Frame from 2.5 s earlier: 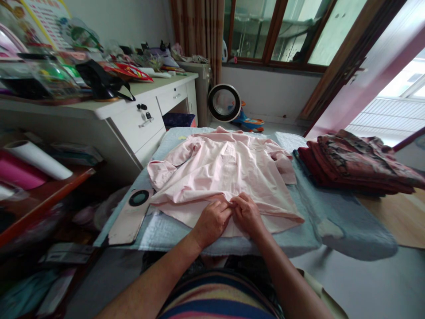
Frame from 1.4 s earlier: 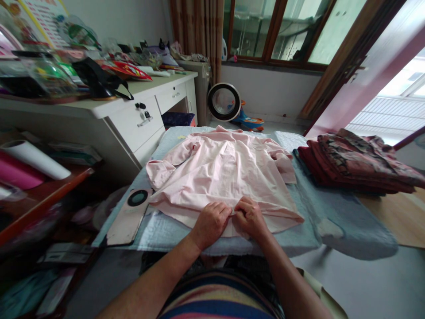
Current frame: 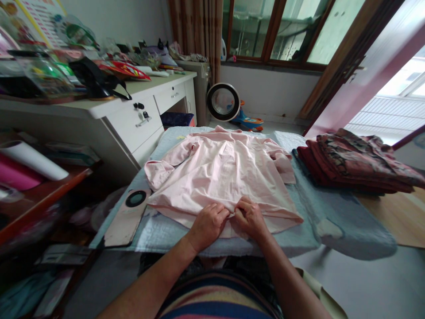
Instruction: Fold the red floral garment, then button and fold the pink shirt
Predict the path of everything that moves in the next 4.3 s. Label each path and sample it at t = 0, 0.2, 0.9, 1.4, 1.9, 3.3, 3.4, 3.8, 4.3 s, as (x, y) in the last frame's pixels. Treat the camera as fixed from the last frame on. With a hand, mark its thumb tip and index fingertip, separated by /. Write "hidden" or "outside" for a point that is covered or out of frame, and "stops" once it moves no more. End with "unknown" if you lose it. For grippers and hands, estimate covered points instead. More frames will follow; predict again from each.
left hand: (228, 218)/(228, 220) (226, 219)/(226, 220) (225, 220)/(226, 221) (228, 221)/(227, 221) (227, 221)/(227, 220) (226, 220)/(226, 223) (226, 220)/(226, 223) (226, 220)/(227, 223) (222, 227)/(226, 229)
right hand: (237, 210)/(237, 217) (238, 210)/(237, 218) (234, 212)/(234, 218) (233, 213)/(233, 218) (233, 214)/(233, 218) (236, 217)/(234, 220) (236, 216)/(235, 221) (239, 218)/(236, 221) (243, 224)/(238, 227)

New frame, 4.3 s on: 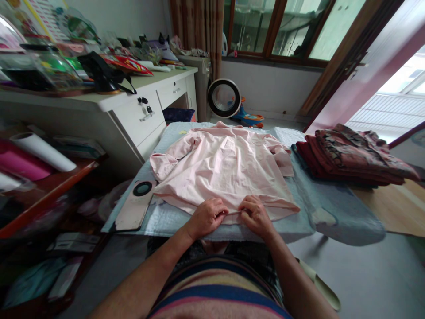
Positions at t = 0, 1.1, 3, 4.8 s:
left hand: (224, 214)/(228, 216) (228, 227)/(230, 223) (228, 223)/(231, 225) (229, 227)/(231, 225)
right hand: (244, 212)/(239, 215) (243, 198)/(237, 196) (288, 139)/(295, 133) (291, 200)/(292, 188)

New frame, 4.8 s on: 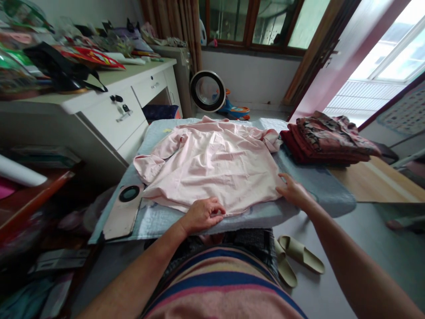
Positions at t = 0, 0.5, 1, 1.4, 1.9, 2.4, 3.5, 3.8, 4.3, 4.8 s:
left hand: (223, 219)/(225, 216) (222, 220)/(226, 217) (213, 223)/(220, 218) (163, 165)/(166, 164) (168, 161)/(168, 161) (162, 154)/(154, 146) (185, 142)/(181, 143) (172, 138)/(173, 136) (202, 163)/(205, 155) (203, 169)/(205, 163)
right hand: (278, 186)/(278, 175) (267, 193)/(265, 195) (272, 200)/(268, 198) (220, 182)/(218, 176) (215, 184)/(214, 177) stops

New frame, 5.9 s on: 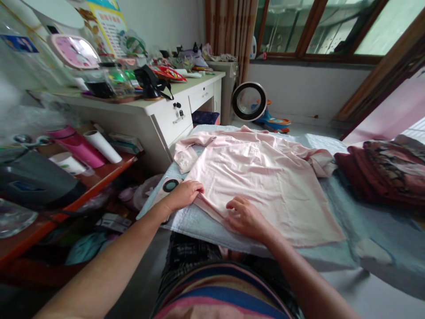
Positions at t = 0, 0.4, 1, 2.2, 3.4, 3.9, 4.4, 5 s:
left hand: (197, 192)/(203, 195) (201, 194)/(208, 194) (205, 202)/(208, 204) (205, 216)/(208, 217) (193, 176)/(194, 167) unknown
right hand: (230, 216)/(228, 211) (231, 209)/(229, 204) (228, 212)/(227, 214) (236, 229)/(225, 232) (252, 207)/(248, 200) (323, 199)/(317, 190) (324, 199)/(317, 196) (259, 199)/(252, 191)

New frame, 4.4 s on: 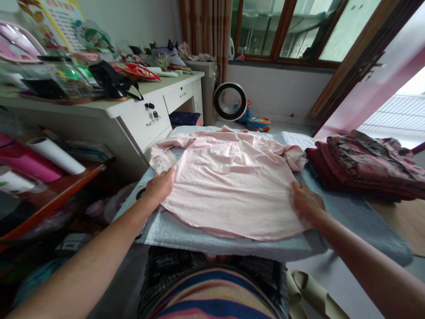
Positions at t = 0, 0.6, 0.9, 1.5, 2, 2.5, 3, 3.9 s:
left hand: (172, 180)/(173, 173) (229, 219)/(232, 203) (230, 224)/(233, 207) (234, 216)/(232, 206) (234, 216)/(237, 199) (234, 215)/(237, 199) (234, 215)/(236, 201) (230, 233)/(233, 208)
right hand: (297, 192)/(292, 189) (239, 198)/(233, 191) (245, 185)/(242, 177) (238, 171)/(237, 164) (240, 178)/(238, 171) (251, 177)/(249, 172) (243, 200)/(238, 193) (235, 224)/(236, 203)

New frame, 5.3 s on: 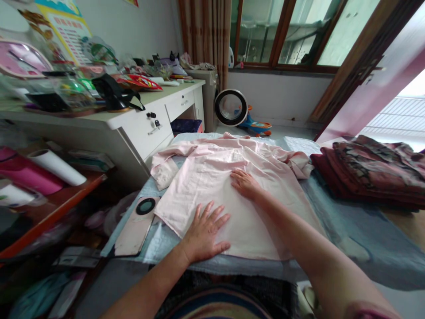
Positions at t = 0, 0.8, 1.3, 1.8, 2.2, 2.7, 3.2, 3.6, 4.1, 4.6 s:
left hand: (229, 247)/(230, 217) (230, 169)/(231, 171) (233, 164)/(235, 163) (234, 163)/(237, 161) (235, 164)/(238, 161) (236, 164)/(238, 158) (236, 164)/(239, 161) (234, 164)/(229, 156) (234, 163)/(235, 157) (235, 164)/(235, 157)
right hand: (232, 183)/(229, 176) (241, 174)/(237, 175) (248, 173)/(251, 167) (258, 163)/(256, 164) (273, 160)/(274, 161) (282, 154)/(282, 154) (246, 157)/(241, 152) (250, 158)/(253, 155) (240, 161)/(236, 156) (241, 158)/(236, 158)

